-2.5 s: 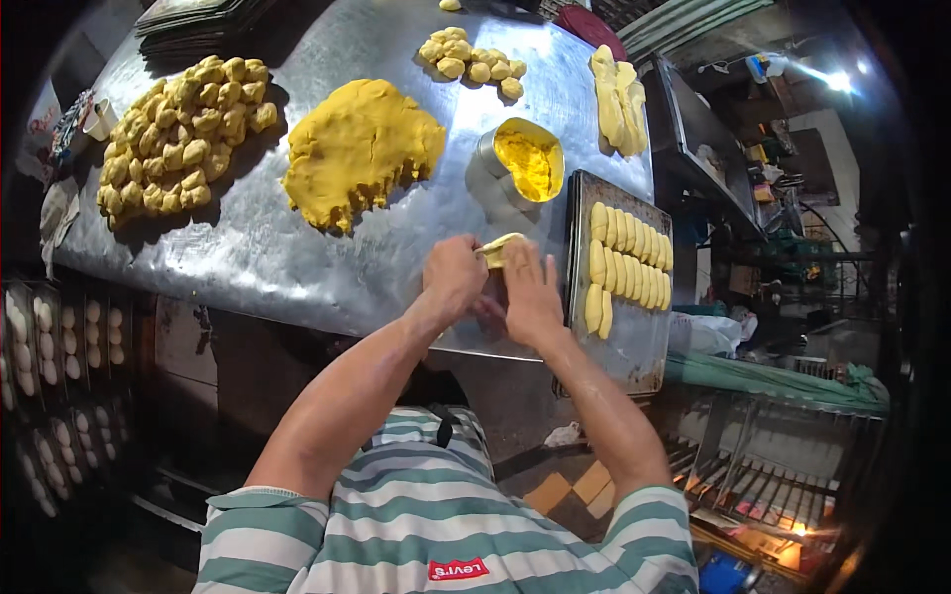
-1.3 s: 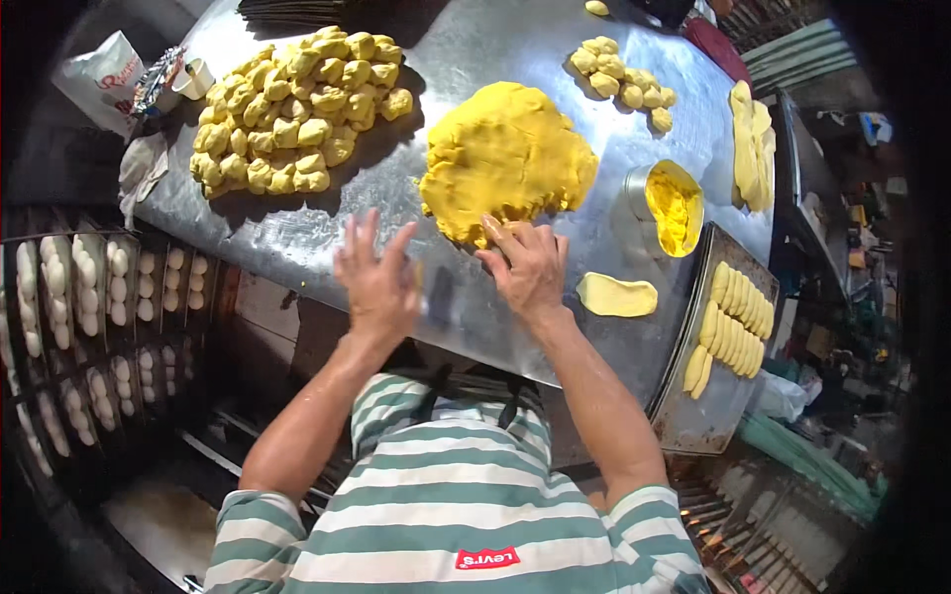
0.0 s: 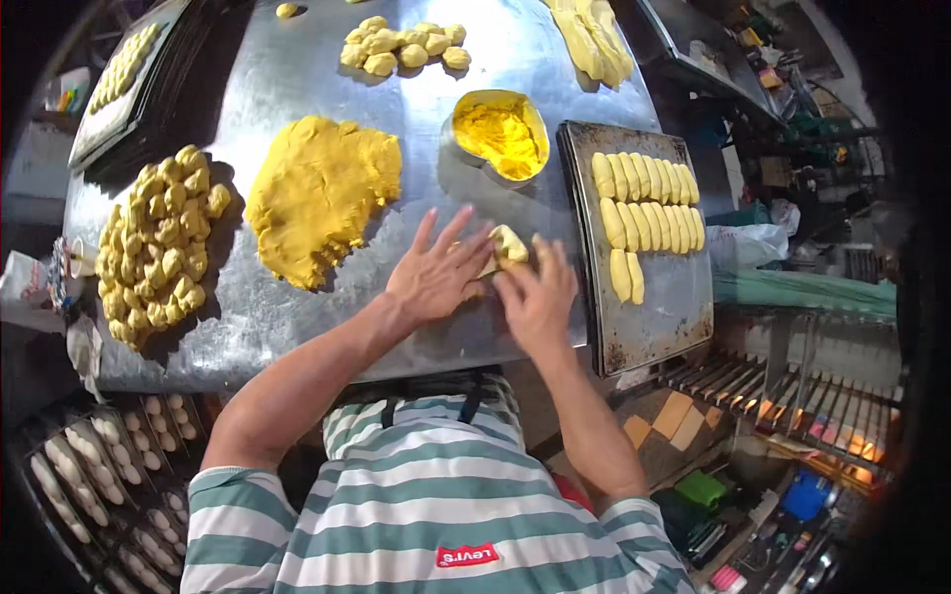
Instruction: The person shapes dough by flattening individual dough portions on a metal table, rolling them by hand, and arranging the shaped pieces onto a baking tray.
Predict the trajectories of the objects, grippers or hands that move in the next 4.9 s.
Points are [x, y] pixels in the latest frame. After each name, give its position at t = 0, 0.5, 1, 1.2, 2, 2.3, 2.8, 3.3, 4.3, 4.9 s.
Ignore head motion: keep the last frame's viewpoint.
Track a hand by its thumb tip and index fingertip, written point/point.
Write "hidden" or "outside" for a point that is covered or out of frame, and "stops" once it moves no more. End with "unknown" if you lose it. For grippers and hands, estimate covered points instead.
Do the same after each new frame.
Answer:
pale yellow dough piece: [499, 252] [473, 259] [466, 257] [478, 255] [459, 279] [609, 265] [655, 271] [649, 282] stops
pale yellow dough piece: hidden hidden hidden hidden hidden hidden hidden [169, 262] [502, 242] [508, 230]
left hand: [483, 290]/[491, 248] [467, 322]/[454, 254] [432, 333]/[421, 276] [386, 346]/[376, 300] [288, 346]/[283, 320] [314, 352]/[312, 324] [261, 338]/[251, 314] [183, 254]/[172, 245] [499, 246]/[490, 227] [489, 241]/[488, 230]
right hand: [501, 280]/[517, 248] [500, 252]/[524, 224] [468, 265]/[496, 231] [473, 263]/[507, 236] [446, 293]/[469, 253] [595, 276]/[598, 256] [648, 278]/[663, 264] [575, 243]/[583, 219] [527, 213]/[533, 187] [502, 299]/[507, 234]

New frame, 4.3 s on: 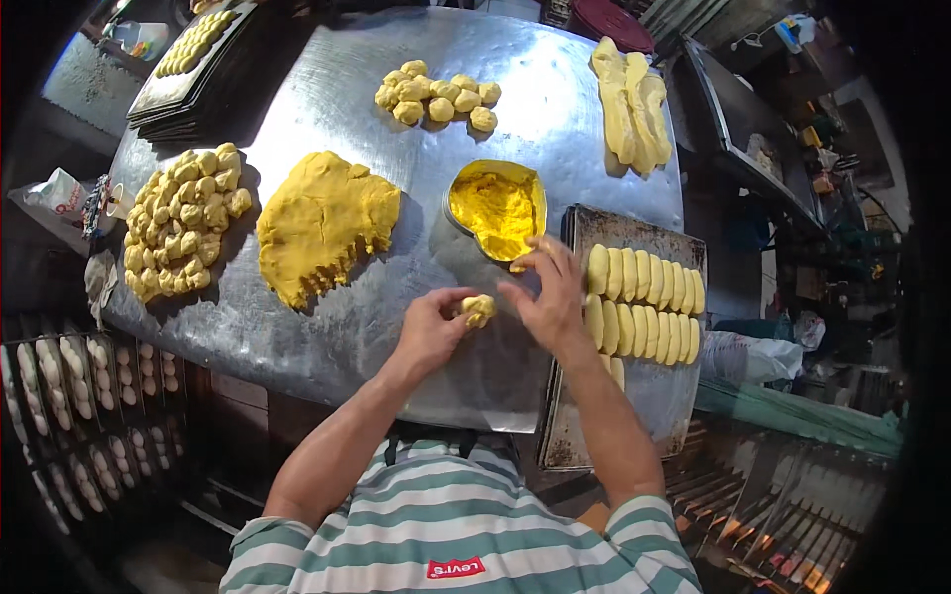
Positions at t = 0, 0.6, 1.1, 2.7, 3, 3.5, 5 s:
pale yellow dough piece: [477, 309] [486, 299] [472, 302] [432, 317] [459, 311] [458, 309] [420, 316]
pinch of deep yellow filling: hidden hidden hidden [432, 293] [481, 308] hidden hidden
left hand: [472, 313]/[471, 292] [466, 305]/[470, 294] [443, 312]/[444, 305] [327, 331]/[322, 289] [419, 322]/[437, 294] [440, 333]/[459, 304] [326, 387]/[327, 341]
right hand: [504, 287]/[517, 262] [463, 363]/[485, 302] [440, 366]/[480, 293] [426, 307]/[431, 287] [471, 338]/[487, 306] [462, 336]/[477, 306] [432, 315]/[459, 287]

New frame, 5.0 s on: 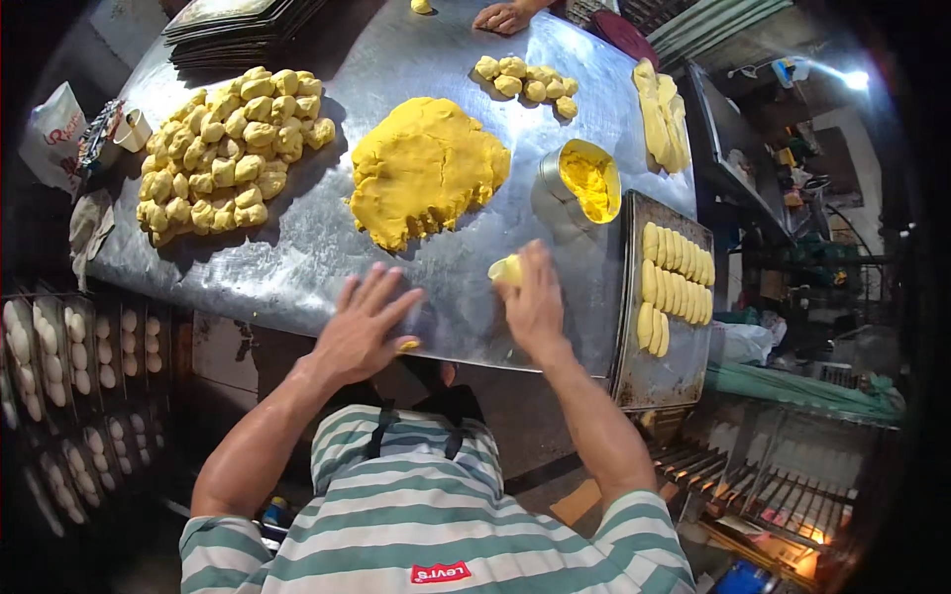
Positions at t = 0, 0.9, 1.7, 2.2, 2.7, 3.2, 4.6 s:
pale yellow dough piece: [508, 270] [502, 283] [670, 332] stops
pale yellow dough piece: hidden hidden hidden hidden [201, 125] [425, 161] [584, 277]
left hand: [406, 342]/[417, 291] [297, 320]/[298, 295] [293, 277]/[288, 256] [207, 140]/[204, 124] [218, 154]/[219, 129] [408, 218]/[414, 159] [540, 274]/[537, 271]
right hand: [514, 272]/[540, 248] [489, 294]/[519, 266] [656, 337]/[677, 330] [636, 296]/[655, 282] [632, 292]/[645, 276] [431, 210]/[432, 189] [548, 326]/[561, 280]

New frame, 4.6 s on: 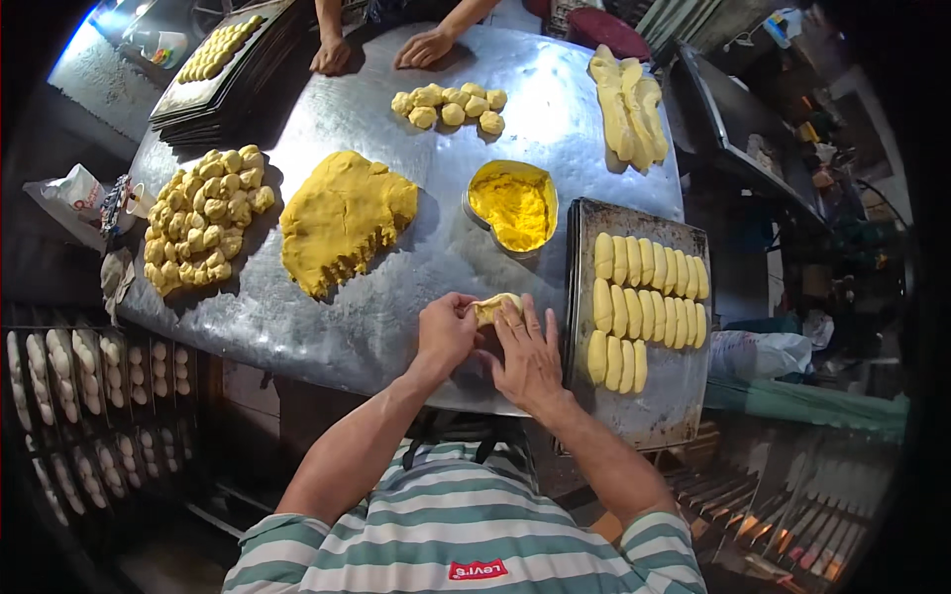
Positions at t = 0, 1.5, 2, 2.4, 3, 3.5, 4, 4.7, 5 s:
pale yellow dough piece: [495, 307] [460, 308] [455, 301] [455, 301] [485, 311] [472, 313] [458, 309] [460, 314] [455, 318]
pinch of deep yellow filling: hidden hidden [407, 240] [514, 295] hidden hidden hidden hidden hidden
left hand: [474, 306]/[477, 302] [432, 302]/[416, 259] [276, 320]/[265, 282] [359, 320]/[371, 294] [468, 311]/[485, 300] [440, 382]/[446, 320] [422, 381]/[423, 327] [251, 356]/[251, 338] [238, 344]/[240, 327]
right hand: [485, 359]/[496, 310] [438, 280]/[441, 254] [404, 247]/[407, 232] [480, 326]/[502, 303] [488, 336]/[505, 313] [489, 311]/[519, 289] [460, 313]/[483, 281] [463, 316]/[491, 288] [454, 329]/[485, 299]

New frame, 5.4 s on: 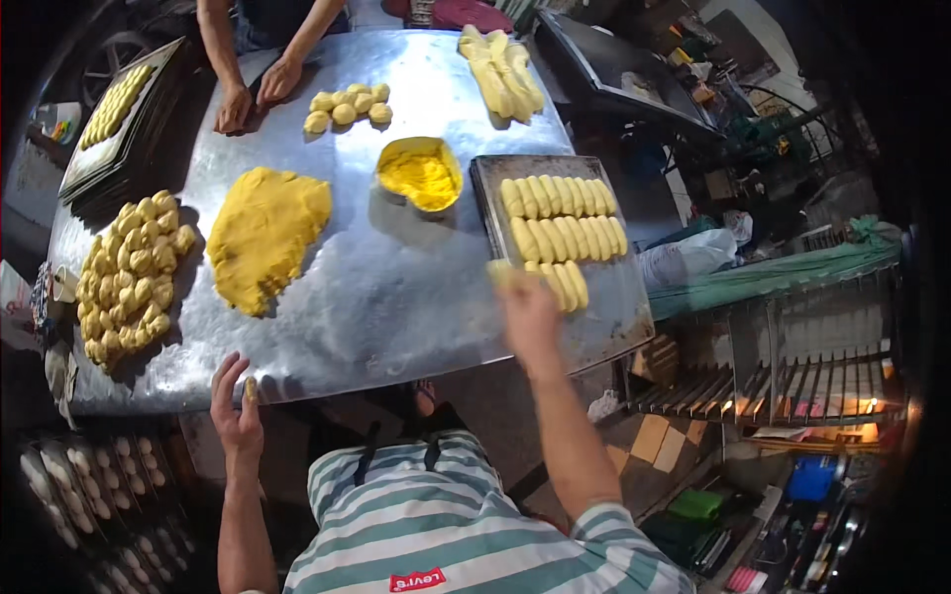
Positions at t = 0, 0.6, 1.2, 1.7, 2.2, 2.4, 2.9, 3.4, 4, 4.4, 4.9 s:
pale yellow dough piece: [505, 276] [592, 281] stops
pale yellow dough piece: hidden hidden [92, 340] [377, 288] [421, 270] [425, 273] [431, 262] [413, 276] [412, 279] [426, 278] [426, 278]
pinch of deep yellow filling: hidden hidden hidden hidden hidden hidden hidden hidden hidden [267, 307] [346, 298]
left hand: [247, 383]/[243, 361] [154, 378]/[147, 365] [101, 345]/[90, 334] [372, 295]/[366, 275] [416, 268]/[413, 262] [410, 278]/[410, 271] [402, 277]/[399, 274] [389, 280]/[365, 264] [352, 306]/[324, 272] [253, 326]/[243, 312] [257, 324]/[246, 307]
right hand: [501, 291]/[507, 277] [601, 278]/[615, 265] [446, 231]/[456, 210] [434, 225]/[445, 214] [433, 300]/[430, 257] [438, 317]/[431, 269] [413, 347]/[417, 272] [393, 376]/[376, 303] [325, 267]/[318, 254] [273, 317]/[269, 299] [343, 316]/[344, 298]

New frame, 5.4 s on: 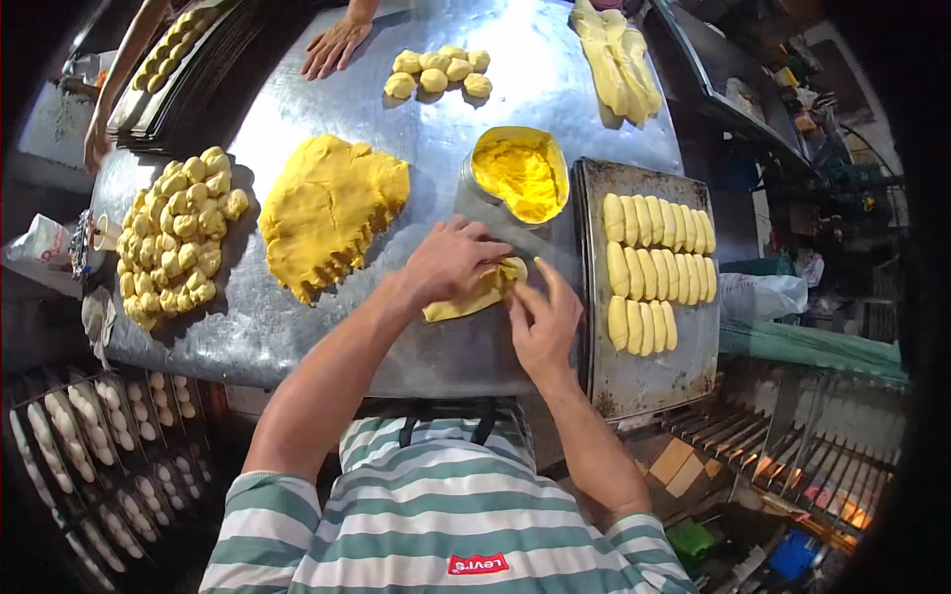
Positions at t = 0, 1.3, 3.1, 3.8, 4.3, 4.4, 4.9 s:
pale yellow dough piece: [478, 291] [461, 282] [681, 323] stops
pale yellow dough piece: hidden hidden hidden [115, 352] [420, 281] [463, 280] [498, 278]
left hand: [488, 263]/[498, 250] [458, 363]/[425, 303] [234, 331]/[222, 318] [117, 346]/[108, 346] [429, 298]/[412, 258] [465, 292]/[454, 254] [484, 277]/[485, 271]
right hand: [509, 297]/[519, 273] [468, 284]/[487, 242] [698, 325]/[715, 313] [524, 239]/[531, 217] [512, 222]/[524, 212] [517, 228]/[532, 218] [501, 326]/[506, 276]

